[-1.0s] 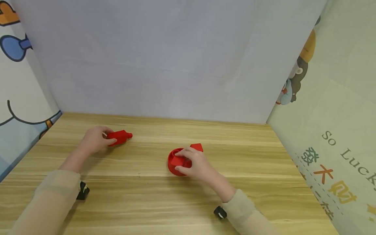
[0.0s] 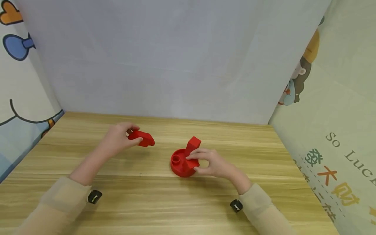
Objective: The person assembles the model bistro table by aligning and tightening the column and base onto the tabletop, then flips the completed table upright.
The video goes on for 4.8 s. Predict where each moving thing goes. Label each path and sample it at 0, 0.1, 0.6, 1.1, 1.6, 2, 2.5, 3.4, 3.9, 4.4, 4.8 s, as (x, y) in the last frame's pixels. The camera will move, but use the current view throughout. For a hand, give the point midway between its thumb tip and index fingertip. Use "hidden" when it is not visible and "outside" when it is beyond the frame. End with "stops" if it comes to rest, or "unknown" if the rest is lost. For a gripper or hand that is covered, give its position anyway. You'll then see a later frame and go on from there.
red table leg: (142, 138) (145, 139) (162, 145) (169, 150) (171, 151) stops
left hand: (141, 134) (144, 134) (163, 140) (171, 143) (174, 146) (175, 146) (175, 150) (170, 146) (170, 143) (172, 144) (173, 145)
right hand: (188, 162) (188, 162) (187, 161) (190, 156) (190, 151) stops

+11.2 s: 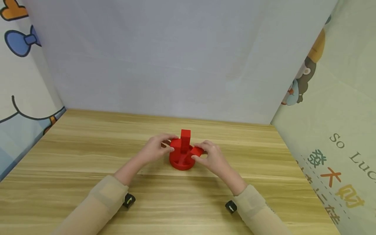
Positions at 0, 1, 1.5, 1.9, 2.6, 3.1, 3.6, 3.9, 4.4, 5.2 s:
left hand: (175, 142) (180, 141) (181, 143) (180, 144) (182, 146) (182, 148) (177, 148) (172, 143) stops

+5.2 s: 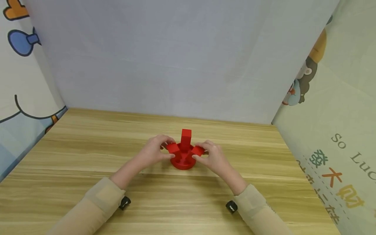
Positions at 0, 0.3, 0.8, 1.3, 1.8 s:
red round tabletop with two attached legs: (183, 158) (183, 158) (182, 154) (183, 149) hidden
red table leg: (174, 151) (174, 150) (177, 142) (180, 134) hidden
left hand: (174, 148) (174, 147) (178, 137) (180, 128) unknown

